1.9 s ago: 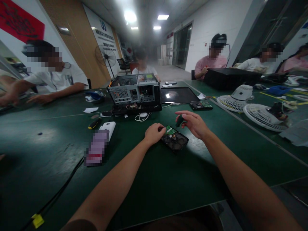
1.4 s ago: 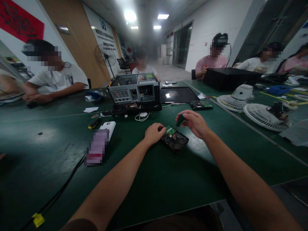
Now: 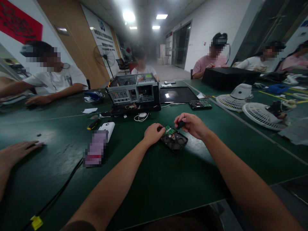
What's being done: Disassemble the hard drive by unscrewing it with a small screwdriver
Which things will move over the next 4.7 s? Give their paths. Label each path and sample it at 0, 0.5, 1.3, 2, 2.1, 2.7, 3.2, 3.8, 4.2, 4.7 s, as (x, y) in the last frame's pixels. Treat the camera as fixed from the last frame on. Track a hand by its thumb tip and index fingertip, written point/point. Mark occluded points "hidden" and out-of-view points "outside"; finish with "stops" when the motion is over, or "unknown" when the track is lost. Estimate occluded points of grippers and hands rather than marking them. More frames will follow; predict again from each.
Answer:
right hand: (182, 119)/(181, 121) (180, 116)/(176, 119) (182, 115)/(177, 116) (182, 116)/(180, 116) (182, 117)/(181, 118) (182, 115)/(177, 114) (183, 113)/(179, 116) (181, 117)/(181, 118) (182, 115)/(178, 118) (183, 113)/(179, 114)

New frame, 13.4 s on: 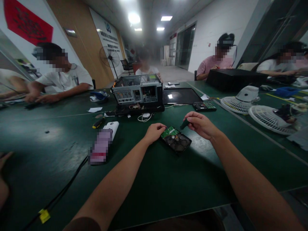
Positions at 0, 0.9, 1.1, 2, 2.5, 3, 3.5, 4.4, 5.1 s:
small dark green screwdriver: (184, 124) (182, 124) (182, 123) (182, 123) (183, 125) (183, 124) (184, 123) (183, 127) (177, 126)
right hand: (187, 119)/(187, 118) (185, 118)/(181, 118) (186, 118)/(185, 118) (187, 117)/(181, 119) (186, 120)/(188, 118) (186, 118)/(180, 119) (186, 115)/(186, 117) (189, 131)/(187, 127) (167, 146)/(173, 128)

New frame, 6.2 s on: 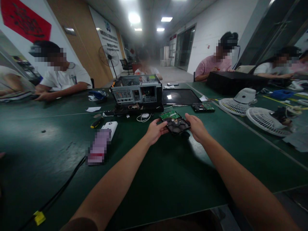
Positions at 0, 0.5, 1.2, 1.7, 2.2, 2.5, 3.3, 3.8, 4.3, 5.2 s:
black hard drive: (175, 123) (177, 120) (224, 120) (224, 118) (224, 117) (224, 116) (189, 136) (179, 144) stops
small dark green screwdriver: hidden hidden (184, 135) (167, 129) (166, 129) (165, 126) (164, 128) stops
green hard drive circuit board: (170, 116) (172, 109) (219, 115) (218, 113) (205, 119) stops
left hand: (168, 122)/(164, 118) (167, 117)/(166, 114) (191, 144)/(189, 129) (178, 137)/(175, 132) (177, 137)/(173, 129) (179, 138)/(176, 129) (163, 130)/(168, 126) stops
right hand: (185, 114)/(183, 117) (189, 113)/(170, 117) (230, 113)/(221, 113) (228, 111)/(223, 115) (225, 111)/(221, 115) (228, 111)/(223, 113) (197, 135)/(195, 136) (190, 145)/(193, 151) unknown

